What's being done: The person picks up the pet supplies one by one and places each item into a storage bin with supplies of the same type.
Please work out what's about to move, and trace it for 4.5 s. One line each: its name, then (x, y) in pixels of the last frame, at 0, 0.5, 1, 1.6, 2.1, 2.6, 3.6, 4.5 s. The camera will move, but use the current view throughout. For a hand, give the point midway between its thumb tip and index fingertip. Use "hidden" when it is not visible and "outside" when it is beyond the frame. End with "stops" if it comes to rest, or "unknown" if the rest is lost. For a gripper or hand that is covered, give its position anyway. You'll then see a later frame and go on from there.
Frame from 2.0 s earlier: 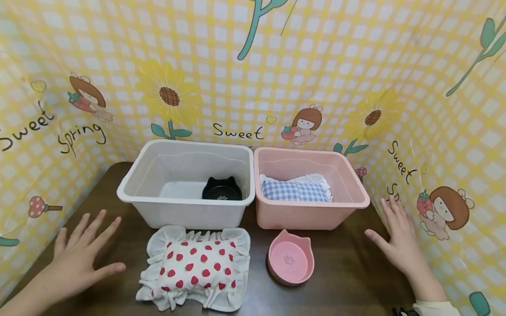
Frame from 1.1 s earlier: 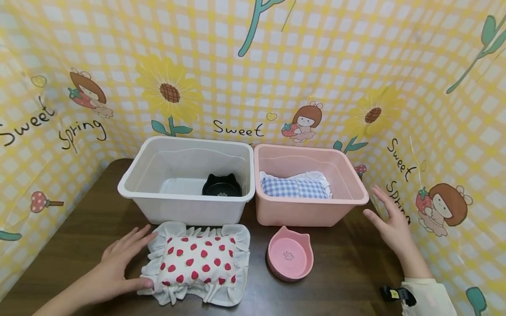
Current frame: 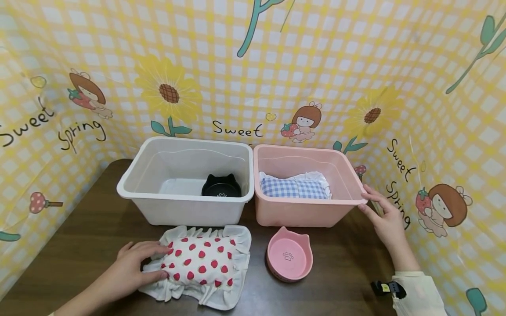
strawberry-print ruffled pillow: (198, 263) (201, 264) (204, 262) (204, 249) (208, 240) (220, 223) (255, 183) (276, 164)
left hand: (164, 261) (165, 261) (165, 257) (159, 246) (162, 237) (174, 216) (210, 173) (235, 153)

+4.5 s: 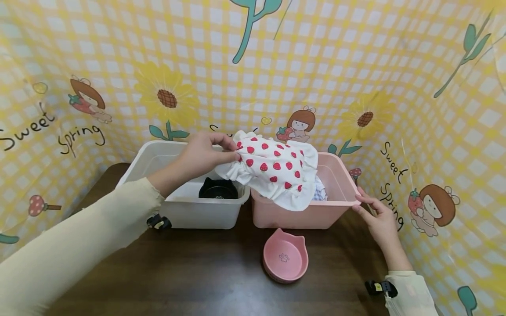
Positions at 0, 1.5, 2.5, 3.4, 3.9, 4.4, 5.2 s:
strawberry-print ruffled pillow: (270, 166) (304, 169) (298, 185) (290, 187) stops
left hand: (230, 155) (273, 155) (279, 175) (276, 175) (262, 199) (256, 224) (256, 235)

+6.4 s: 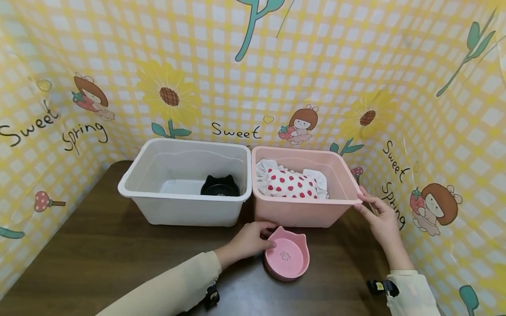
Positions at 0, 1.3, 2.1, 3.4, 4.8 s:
pink cat-ear pet bowl: (286, 255) (281, 260) (266, 253) (195, 177) (173, 173)
left hand: (269, 234) (264, 234) (252, 222) (184, 152) (166, 157)

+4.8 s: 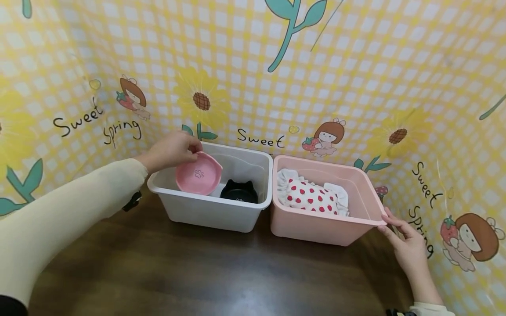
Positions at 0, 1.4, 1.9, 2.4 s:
pink cat-ear pet bowl: (198, 174) (200, 185) stops
left hand: (193, 157) (190, 168) (193, 157) (178, 158)

